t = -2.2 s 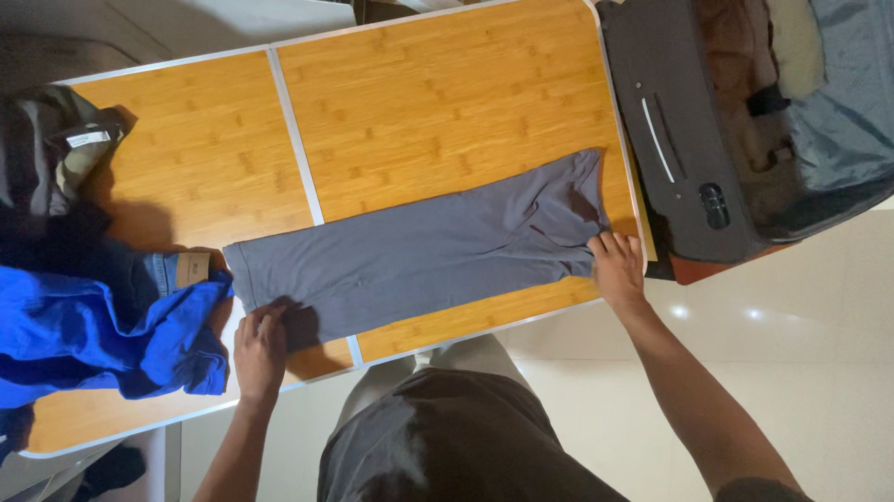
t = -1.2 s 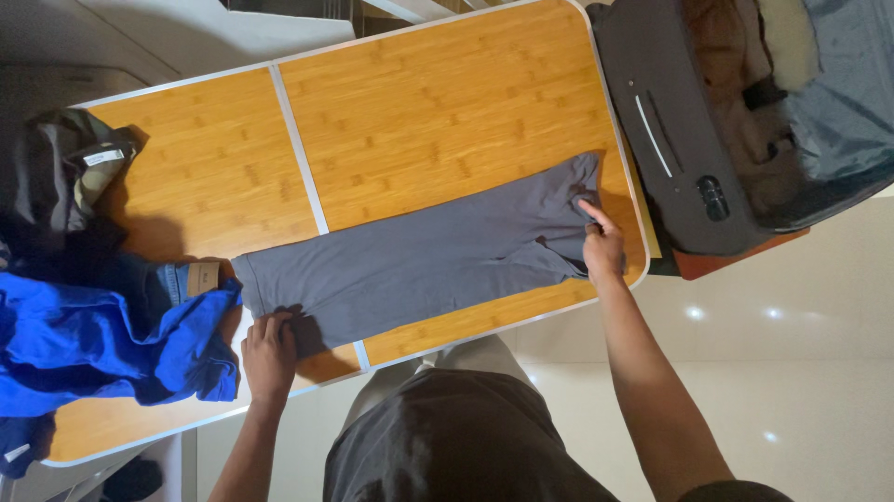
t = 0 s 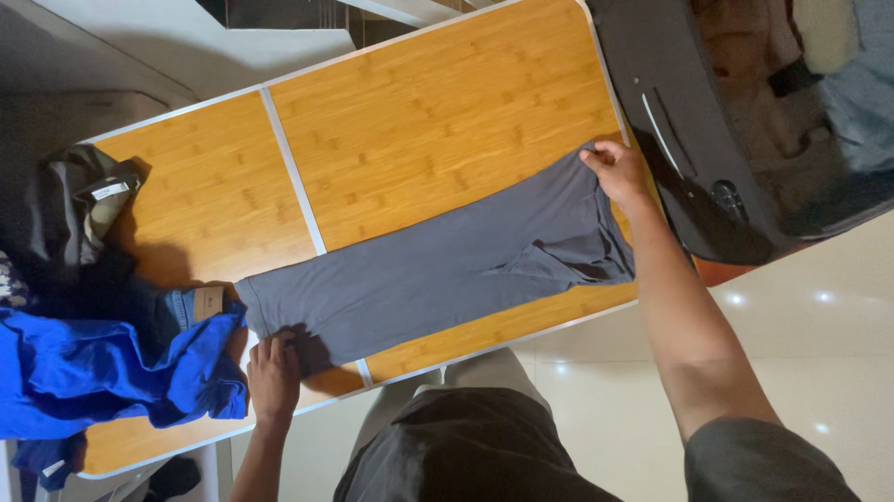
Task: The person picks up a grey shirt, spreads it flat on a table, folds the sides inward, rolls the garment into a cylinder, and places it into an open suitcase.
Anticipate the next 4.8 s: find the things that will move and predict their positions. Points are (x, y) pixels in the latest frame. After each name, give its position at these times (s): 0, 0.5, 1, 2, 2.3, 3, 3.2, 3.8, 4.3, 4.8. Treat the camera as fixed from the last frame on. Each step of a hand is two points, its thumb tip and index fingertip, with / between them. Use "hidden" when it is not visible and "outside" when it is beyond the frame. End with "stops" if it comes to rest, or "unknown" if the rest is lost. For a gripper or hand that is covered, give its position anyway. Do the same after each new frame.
grey shirt: (433, 272) (424, 277) (405, 220) (410, 236) (407, 238) (414, 235) (404, 237) (408, 237) (405, 228) (403, 228)
left hand: (291, 348)/(292, 335) (323, 340)/(296, 315) (291, 275)/(280, 261) (293, 308)/(290, 302) (292, 309)/(289, 303) (385, 277)/(377, 259) (513, 261)/(523, 210) (502, 227)/(501, 215) (486, 216)/(477, 202) (479, 210)/(471, 195)
right hand: (584, 154)/(592, 149) (511, 244)/(518, 210) (503, 207)/(516, 171) (547, 259)/(555, 228) (565, 235)/(562, 221) (561, 227)/(555, 217) (551, 239)/(547, 232) (563, 202)/(563, 198) (539, 181)/(551, 156) (560, 178)/(563, 171)

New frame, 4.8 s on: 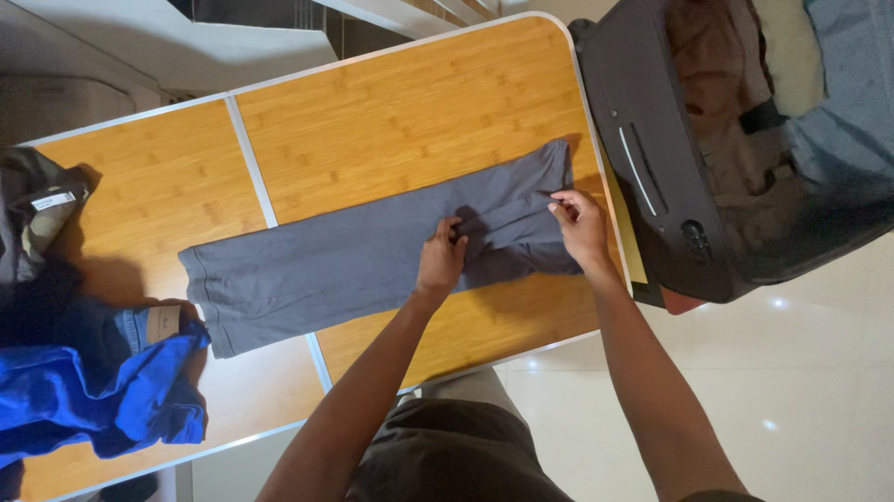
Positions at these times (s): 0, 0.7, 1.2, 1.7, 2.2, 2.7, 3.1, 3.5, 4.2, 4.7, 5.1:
grey shirt: (384, 251) (381, 259) (401, 268) (399, 270) (409, 235) (422, 246) (413, 233) (414, 247) (417, 240) (410, 247) (406, 251)
left hand: (464, 238)/(457, 221) (454, 250)/(440, 228) (319, 338)/(293, 307) (299, 363)/(285, 340) (303, 356)/(287, 350) (304, 383)/(302, 355) (300, 411)/(312, 377) (308, 423)/(323, 394) (314, 404)/(331, 389) (309, 395)/(316, 380) (312, 385)/(323, 373)
right hand: (549, 209)/(552, 202) (544, 209)/(557, 189) (503, 250)/(515, 216) (492, 238)/(499, 206) (396, 317)/(394, 282) (415, 349)/(419, 317) (412, 403)/(386, 381) (408, 405)/(398, 386) (406, 387)/(418, 370) (412, 401)/(421, 389) (411, 402)/(410, 382)

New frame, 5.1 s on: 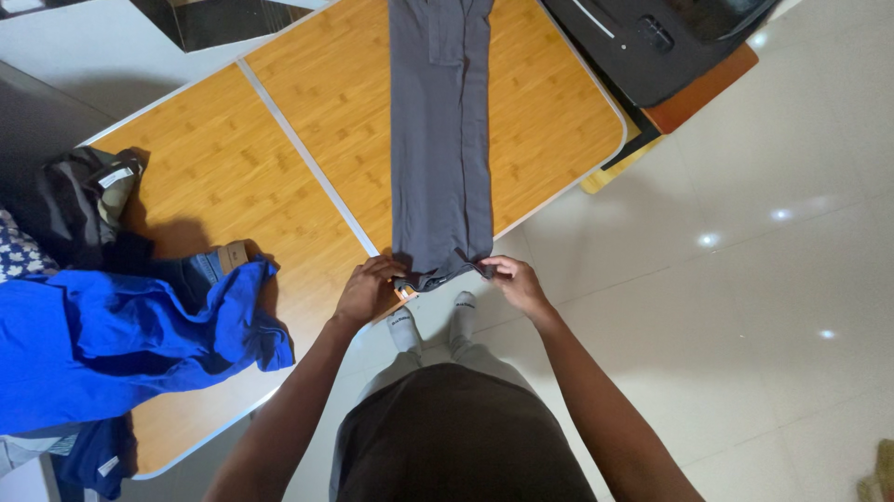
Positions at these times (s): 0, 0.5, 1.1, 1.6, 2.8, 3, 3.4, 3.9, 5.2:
left hand: (396, 287)/(403, 273) (402, 269)/(395, 268) (421, 284)/(421, 266) (415, 295)/(422, 267) (428, 285)/(420, 271) (428, 286)/(421, 271) (427, 282)/(426, 270) (420, 271)/(425, 262) (400, 273)/(414, 256)
right hand: (488, 280)/(480, 266) (493, 258)/(496, 268) (465, 283)/(461, 248) (474, 282)/(465, 264) (473, 264)/(466, 260) (460, 286)/(460, 262) (459, 279)/(452, 264) (468, 262)/(459, 254) (477, 257)/(472, 248)

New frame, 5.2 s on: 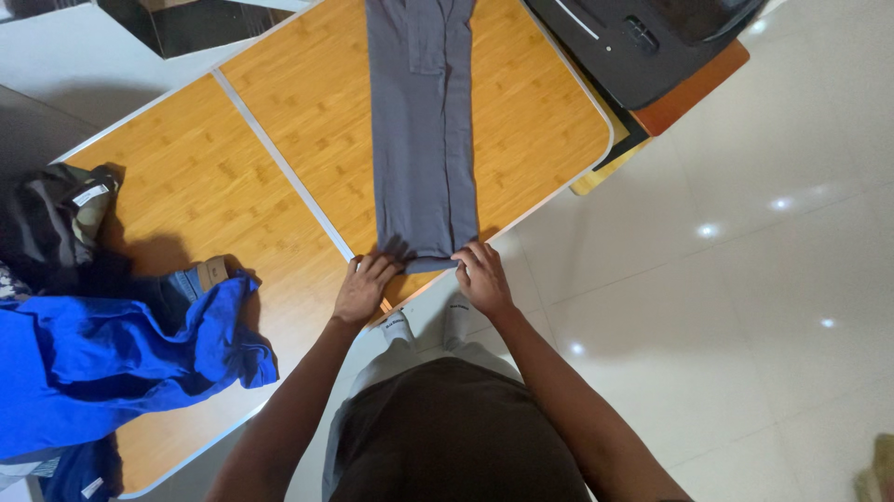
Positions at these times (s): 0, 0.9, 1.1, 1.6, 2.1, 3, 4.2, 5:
left hand: (383, 282)/(397, 264) (390, 267)/(398, 244) (388, 269)/(395, 252) (388, 261)/(393, 245) (384, 263)/(392, 242) (412, 237)/(416, 215) (376, 229)/(373, 233) (400, 243)/(400, 225)
right hand: (460, 267)/(455, 258) (453, 262)/(449, 250) (454, 259)/(450, 247) (445, 261)/(451, 243) (460, 242)/(455, 231) (443, 238)/(446, 216) (455, 230)/(448, 217) (448, 234)/(445, 219)

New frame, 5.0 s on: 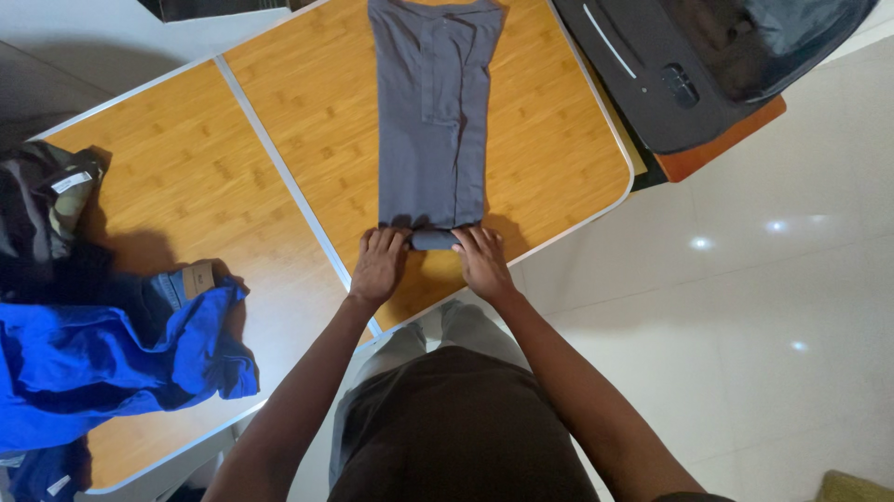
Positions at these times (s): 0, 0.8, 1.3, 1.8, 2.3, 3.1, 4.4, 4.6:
grey shirt: (433, 135) (433, 144) (429, 155) (426, 164) (426, 169) (426, 187) (421, 210) (422, 214)
left hand: (405, 250)/(407, 232) (414, 256)/(423, 228) (434, 264)/(428, 232) (433, 258)/(422, 226) (414, 268)/(425, 240) (427, 277)/(426, 247) (432, 286)/(426, 255) (421, 272)/(424, 249)
right hand: (456, 247)/(455, 231) (463, 235)/(453, 225) (445, 249)/(447, 232) (438, 254)/(440, 228) (436, 271)/(435, 243) (439, 273)/(439, 254) (441, 286)/(435, 255) (442, 281)/(436, 245)

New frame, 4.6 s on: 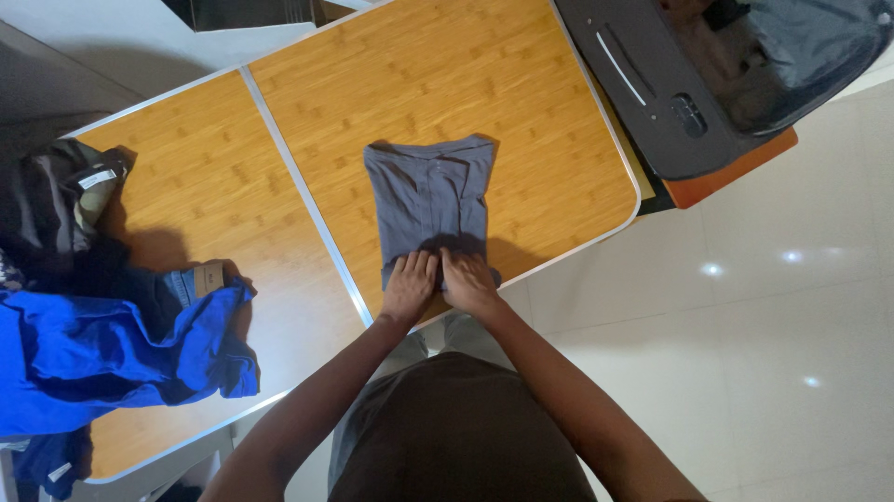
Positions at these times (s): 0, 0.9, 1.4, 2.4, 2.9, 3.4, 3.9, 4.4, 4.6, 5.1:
grey shirt: (432, 220) (439, 232) (434, 239) (425, 239) (423, 248) (418, 263) (416, 260) (413, 274) stops
left hand: (429, 277)/(433, 255) (423, 280)/(421, 244) (426, 267)/(423, 266) (415, 264)/(430, 269) (409, 251)/(429, 255) (399, 257)/(426, 258) (398, 254)/(430, 258) (395, 249)/(421, 251) (400, 242)/(426, 248) (399, 237)/(415, 240)
right hand: (450, 287)/(445, 251) (439, 287)/(446, 261) (431, 286)/(428, 265) (425, 285)/(416, 254) (414, 291)/(420, 253) (417, 281)/(418, 264) (415, 288)/(412, 259) (410, 291)/(419, 258) (409, 291)/(409, 254) (415, 269)/(417, 246)

